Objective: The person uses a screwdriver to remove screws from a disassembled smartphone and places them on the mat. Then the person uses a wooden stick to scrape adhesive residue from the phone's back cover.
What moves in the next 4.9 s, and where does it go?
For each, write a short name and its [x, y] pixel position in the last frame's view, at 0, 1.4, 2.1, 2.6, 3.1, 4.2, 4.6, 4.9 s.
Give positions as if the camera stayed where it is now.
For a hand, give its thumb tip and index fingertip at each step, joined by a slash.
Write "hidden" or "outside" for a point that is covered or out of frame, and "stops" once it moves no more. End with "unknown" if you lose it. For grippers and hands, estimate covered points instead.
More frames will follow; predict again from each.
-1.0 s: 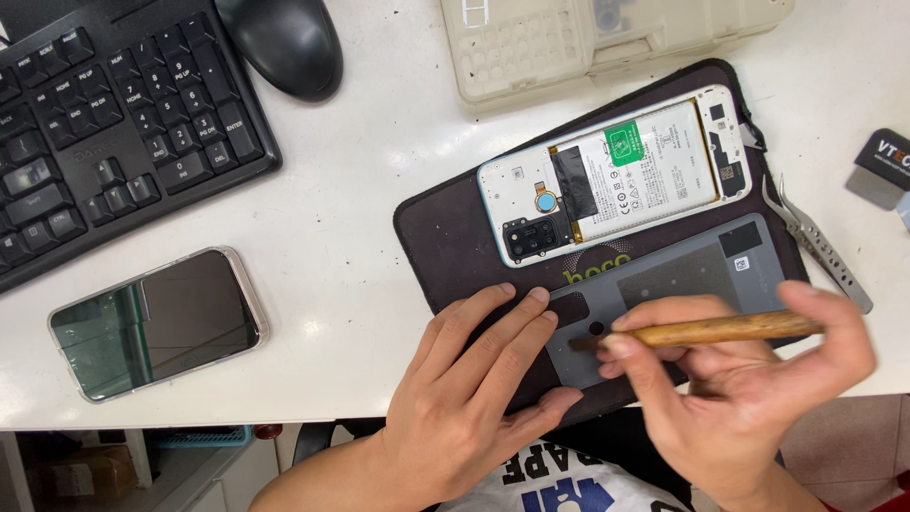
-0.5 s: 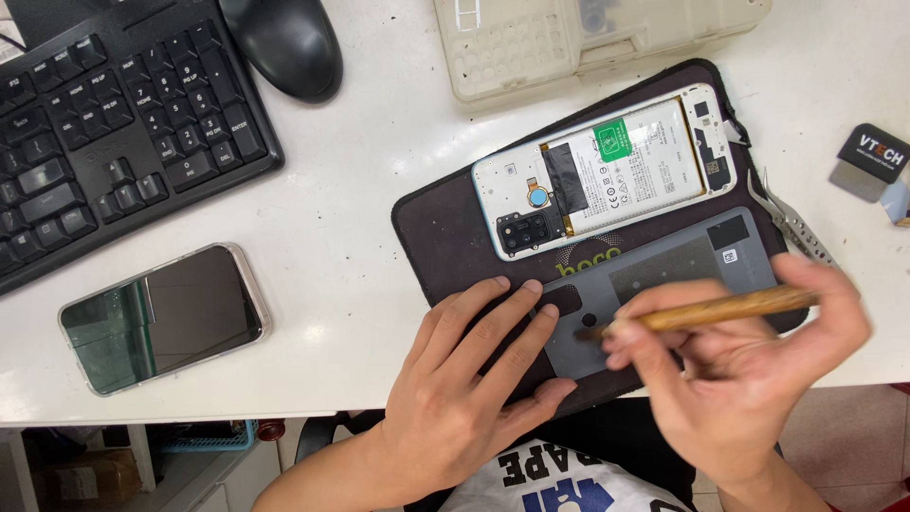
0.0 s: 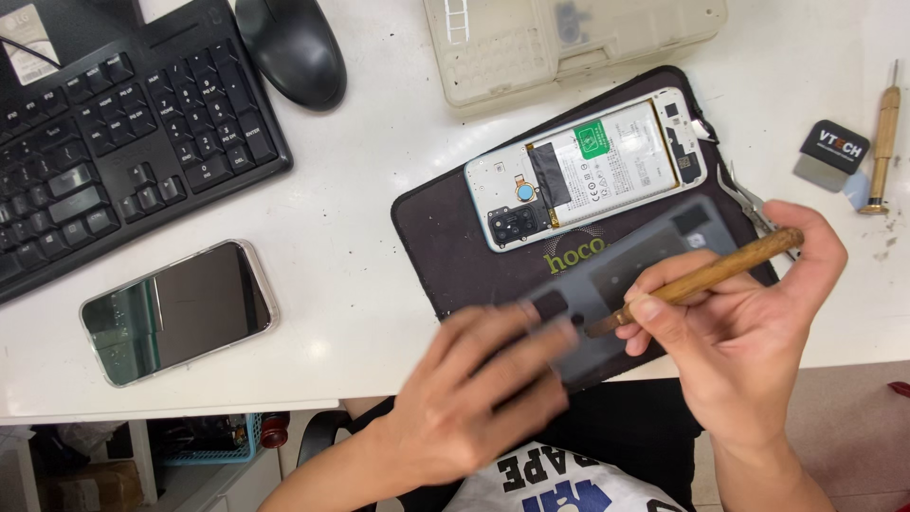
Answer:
wooden-handled scraper stick: [697, 280] outside [879, 301] [830, 275] [818, 269] [798, 274] [797, 276] [810, 269]
gray phone back cover: [626, 292] [592, 343] [609, 343] [593, 320] [589, 311] [583, 303] stops
left hand: [555, 423]/[552, 388] [527, 423]/[508, 322] [568, 415]/[575, 308] [658, 374]/[657, 280] [659, 364]/[649, 276] [654, 362]/[640, 273] stops
right hand: [646, 294]/[757, 209] outside [785, 304]/outside [737, 291]/outside [733, 283]/[894, 205] [718, 291]/[854, 209] [715, 294]/[851, 214] [731, 281]/[876, 214]

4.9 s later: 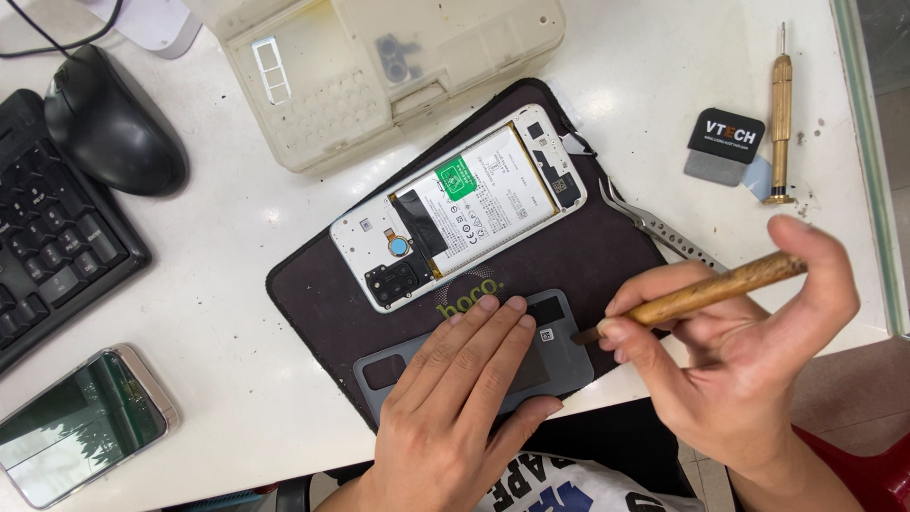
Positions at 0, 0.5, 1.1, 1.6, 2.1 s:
wooden-handled scraper stick: [694, 299] [688, 302] [685, 298] [692, 337] [886, 221]
gray phone back cover: [473, 361] [474, 361] [475, 362] [490, 411] outside
left hand: [558, 412]/[526, 326] [557, 414]/[524, 325] [555, 413]/[523, 326] [569, 457]/[541, 371] outside/[464, 472]
right hand: [625, 313]/[744, 236] [621, 323]/[738, 235] [613, 316]/[734, 223] [629, 353]/[766, 253] [822, 236]/outside

